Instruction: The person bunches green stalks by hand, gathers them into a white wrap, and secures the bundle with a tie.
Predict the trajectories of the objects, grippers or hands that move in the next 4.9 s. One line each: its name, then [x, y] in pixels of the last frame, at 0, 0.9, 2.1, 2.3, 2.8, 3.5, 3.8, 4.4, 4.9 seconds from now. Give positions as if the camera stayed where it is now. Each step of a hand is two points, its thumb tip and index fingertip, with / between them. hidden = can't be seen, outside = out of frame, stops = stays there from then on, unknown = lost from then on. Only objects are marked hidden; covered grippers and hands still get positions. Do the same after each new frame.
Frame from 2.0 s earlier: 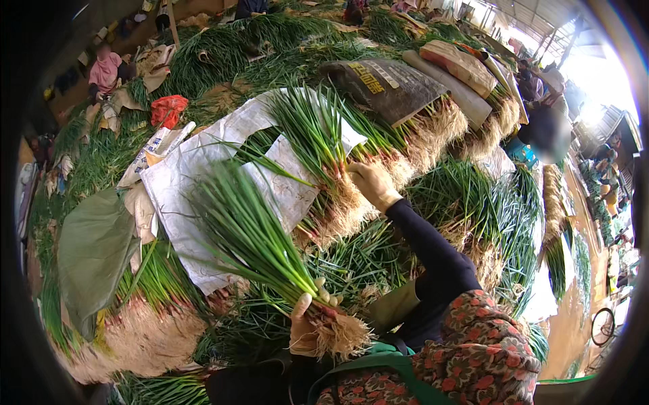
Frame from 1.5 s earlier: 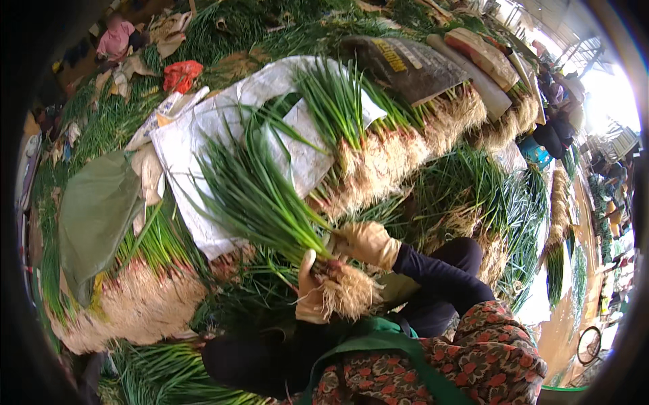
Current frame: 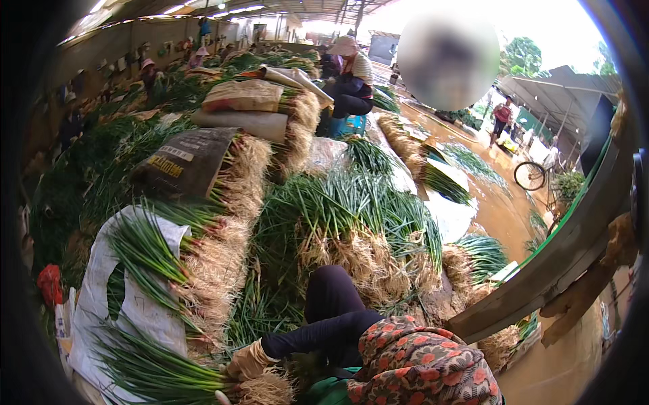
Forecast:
bunch of green onions: [193, 377] [201, 397] [191, 389] [190, 386] [186, 400] [186, 395] [184, 403] [182, 390] [198, 397]
small handful of green onions: [154, 258] [154, 258] [154, 258] [154, 258] [154, 258] [154, 258] [154, 258] [159, 279] [171, 342]
left hand: [214, 383]/[223, 370] [223, 390]/[238, 379] [221, 398]/[227, 381] [222, 396]/[228, 382] [213, 397]/[212, 381] [213, 399]/[212, 378] [217, 404]/[213, 381] [216, 398]/[217, 380] [229, 392]/[245, 386]
right hand: [242, 372]/[244, 369] [205, 361]/[200, 363] [203, 372]/[208, 365] [207, 378]/[214, 377] [221, 331]/[210, 323] [208, 336]/[203, 342] [247, 354]/[245, 357] [186, 304]/[187, 292] [231, 369]/[232, 366]

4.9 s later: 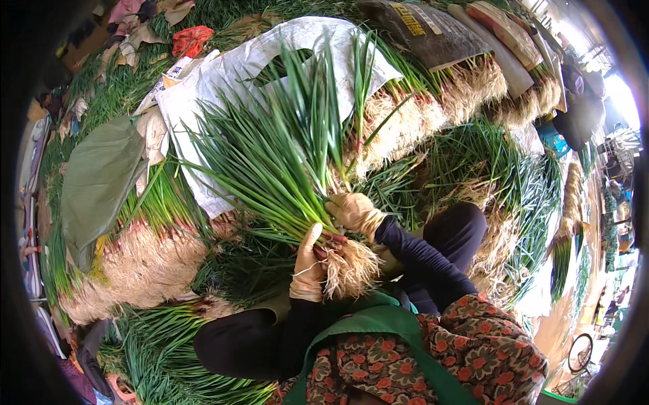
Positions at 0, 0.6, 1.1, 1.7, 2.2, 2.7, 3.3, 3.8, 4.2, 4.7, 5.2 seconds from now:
bunch of green onions: [282, 197] [270, 220] [285, 205] stops
left hand: [316, 220]/[335, 230] [267, 246]/[292, 221] [308, 232]/[325, 231] [312, 233]/[329, 221] [311, 234]/[327, 228] [282, 243]/[313, 220] [300, 231]/[321, 221] [301, 232]/[317, 224] [280, 238]/[305, 214] [298, 228]/[318, 216] [288, 236]/[318, 221]
right hand: [331, 205]/[333, 203] [345, 232]/[345, 225] [337, 226]/[326, 233] [343, 240]/[346, 235] [335, 193]/[338, 188] [327, 231]/[328, 227] [337, 216]/[337, 210] [326, 204]/[322, 211] [331, 229]/[330, 223] [333, 230]/[331, 220] [326, 204]/[324, 206]

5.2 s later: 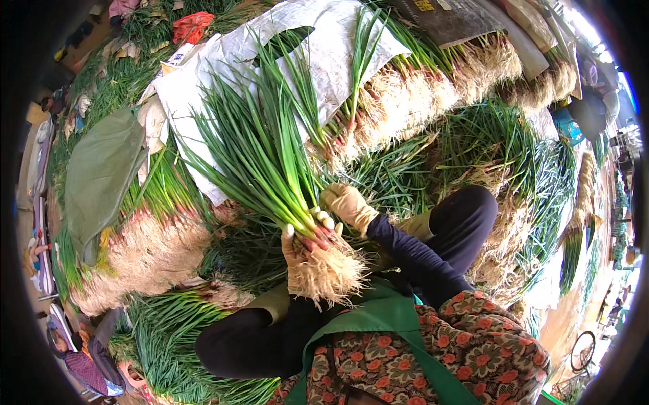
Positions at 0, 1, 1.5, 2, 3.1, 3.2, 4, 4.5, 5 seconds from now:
bunch of green onions: [279, 190] [278, 190] [282, 186] [272, 190] [282, 183] [278, 182] [282, 186] [291, 189] [270, 207]
left hand: [286, 223]/[318, 206] [279, 231]/[309, 228] [298, 214]/[322, 205] [278, 230]/[300, 218] [291, 217]/[316, 201] [290, 216]/[314, 198] [300, 219]/[317, 208] [290, 225]/[315, 212] [256, 248]/[283, 253]
right hand: [328, 188]/[326, 189] [348, 150]/[343, 146] [334, 178]/[331, 179] [312, 185]/[304, 193] [365, 172]/[357, 175] [366, 177]/[359, 180] [332, 187]/[333, 187] [314, 189]/[313, 193] [311, 199]/[317, 197]

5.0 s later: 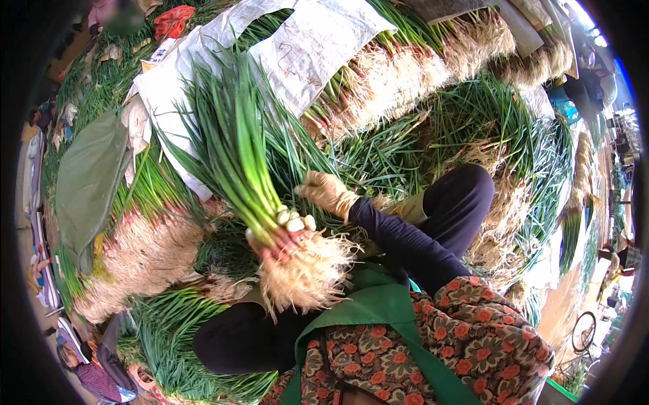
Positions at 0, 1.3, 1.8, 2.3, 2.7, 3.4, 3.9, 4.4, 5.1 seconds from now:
bunch of green onions: [256, 197] [236, 207] [233, 223] [185, 307] [131, 369] [258, 363] [251, 363] hidden hidden
left hand: [244, 241]/[271, 245] [248, 237]/[251, 213] [211, 227]/[211, 193] [223, 300]/[246, 280] [134, 363]/[132, 350] [265, 344]/[266, 352] [264, 334]/[252, 341] [236, 309]/[233, 303] [239, 309]/[238, 301]
right hand: [299, 185]/[305, 183] [252, 190]/[256, 202] [308, 199]/[308, 190] [272, 309]/[248, 282] [256, 279]/[273, 284] [283, 192]/[287, 190] [331, 196]/[326, 187] [402, 114]/[405, 106] [263, 190]/[259, 176]

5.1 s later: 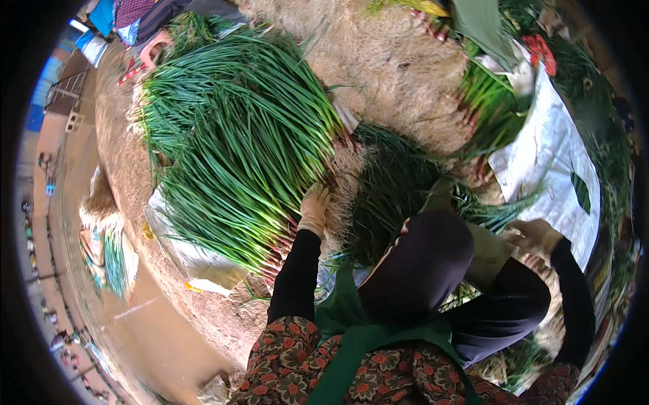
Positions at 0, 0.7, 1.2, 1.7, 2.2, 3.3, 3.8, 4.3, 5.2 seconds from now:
large bundle of green onions: [259, 177] [259, 177] [259, 177] [262, 166] [235, 153] [258, 186] stops
white wrapping sheet: [198, 255] [198, 255] [198, 255] [198, 255] [198, 255] [198, 255] [198, 255] [322, 126] [321, 123]
left hand: [313, 184]/[317, 179] [323, 134]/[331, 143] [317, 152]/[325, 156] [324, 151]/[328, 155] [254, 159]/[269, 161] [267, 226]/[256, 211] [271, 235]/[261, 218] [285, 211]/[285, 190] [289, 203]/[288, 190]
right hand: [513, 237]/[513, 224] [346, 140]/[347, 131] [346, 128]/[343, 126] [330, 144]/[339, 141] [263, 145]/[265, 122] [334, 213]/[334, 202] [326, 198]/[323, 200] [320, 149]/[322, 141] [349, 116]/[354, 104]

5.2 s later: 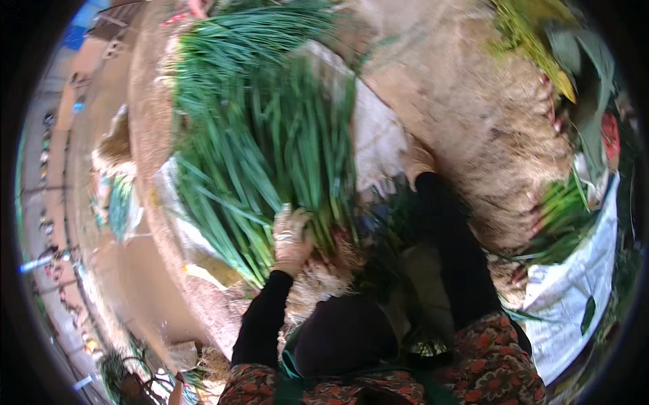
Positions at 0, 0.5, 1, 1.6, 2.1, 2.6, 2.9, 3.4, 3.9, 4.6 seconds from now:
large bundle of green onions: [279, 187] [279, 187] [268, 205] [272, 185] [166, 294] [206, 313] [203, 293] [204, 309] [217, 299] [187, 330]
white wrapping sheet: [375, 137] [354, 129] [269, 175] [270, 181] [164, 261] [197, 319] [193, 297] [190, 311] [185, 305] [177, 324]
left hand: [313, 225]/[317, 211] [248, 249]/[243, 239] [258, 242]/[257, 240] [271, 247]/[267, 242] [185, 326]/[178, 319] [178, 319]/[182, 313] [181, 315]/[185, 312] [184, 320]/[189, 320] [167, 314]/[168, 310] [169, 345]/[171, 345]
right hand: [409, 145]/[420, 132] [373, 172]/[378, 152] [307, 261]/[308, 255] [321, 269]/[317, 266] [506, 168]/[508, 166] [296, 205]/[299, 199] [224, 246]/[228, 236] [200, 282]/[203, 272] [253, 271]/[250, 271] [199, 327]/[188, 324]

